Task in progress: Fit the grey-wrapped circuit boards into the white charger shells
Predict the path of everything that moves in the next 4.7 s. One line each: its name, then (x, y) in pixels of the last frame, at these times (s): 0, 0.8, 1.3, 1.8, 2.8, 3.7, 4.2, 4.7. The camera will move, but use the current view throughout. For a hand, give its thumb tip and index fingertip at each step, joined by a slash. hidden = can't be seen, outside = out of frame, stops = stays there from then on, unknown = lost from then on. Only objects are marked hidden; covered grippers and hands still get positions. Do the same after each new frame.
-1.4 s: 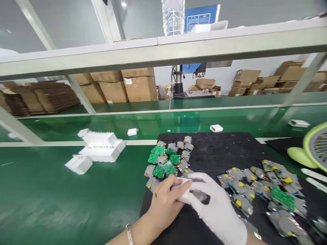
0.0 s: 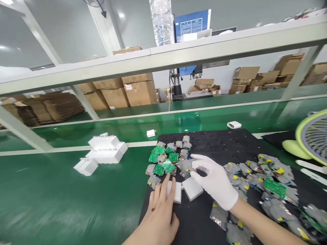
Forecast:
grey-wrapped circuit board: (187, 165) (183, 179) (175, 208) (172, 206) (175, 197) (192, 190) (192, 214) (190, 204)
white charger shell: (90, 167) (111, 166) (165, 192) (164, 193) (168, 193) (192, 186) (188, 206) (188, 197)
white charger shell: (82, 166) (98, 172) (155, 210) (153, 214) (156, 204) (139, 184) (130, 184) (130, 184)
left hand: (170, 209)/(176, 178) (98, 167)/(108, 161) (149, 200)/(161, 187) (146, 206)/(160, 187) (155, 192)/(166, 184) (147, 182)/(148, 187) (191, 223)/(172, 181) (196, 212)/(183, 184)
right hand: (195, 171)/(194, 170) (187, 188)/(187, 186) (188, 212)/(180, 219) (185, 217)/(179, 196) (185, 206)/(177, 200) (191, 187)/(183, 182) (193, 215)/(179, 186) (192, 208)/(184, 199)

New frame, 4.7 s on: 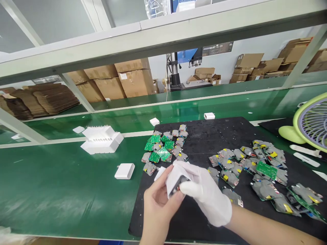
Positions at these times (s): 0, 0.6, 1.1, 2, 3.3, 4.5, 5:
grey-wrapped circuit board: (179, 186) (166, 166) (166, 169) hidden (173, 197) (189, 213) (193, 219)
white charger shell: (177, 180) (167, 177) (167, 179) (183, 161) (173, 197) (189, 213) (192, 219)
white charger end cap: hidden hidden hidden hidden hidden (266, 146) (212, 186)
left hand: (184, 193)/(175, 168) (166, 175)/(168, 163) (166, 180)/(167, 166) (170, 184)/(166, 165) (174, 215)/(168, 186) (185, 218)/(188, 196) (183, 224)/(197, 210)
right hand: (179, 189)/(173, 181) (174, 174)/(166, 191) (174, 179)/(168, 197) (189, 167)/(179, 172) (171, 217)/(168, 189) (274, 148)/(272, 146) (218, 192)/(219, 191)

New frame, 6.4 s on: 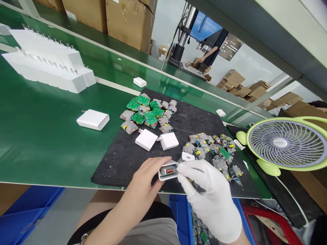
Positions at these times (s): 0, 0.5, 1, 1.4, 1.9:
grey-wrapped circuit board: (169, 171) (171, 179) hidden hidden hidden
left hand: (162, 173)/(172, 159) (160, 174)/(172, 167) (158, 174)/(174, 171) (157, 177)/(174, 173) (152, 175)/(171, 173)
right hand: (183, 175)/(177, 168) (171, 180)/(167, 167) (173, 181)/(167, 171) (176, 180)/(169, 179) (171, 179)/(169, 171)

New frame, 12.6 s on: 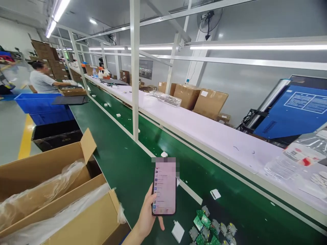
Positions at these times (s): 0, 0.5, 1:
smartphone: (165, 186) (180, 193) (204, 214)
left hand: (157, 190)/(154, 179) (170, 191)/(174, 186) (192, 198)/(199, 196)

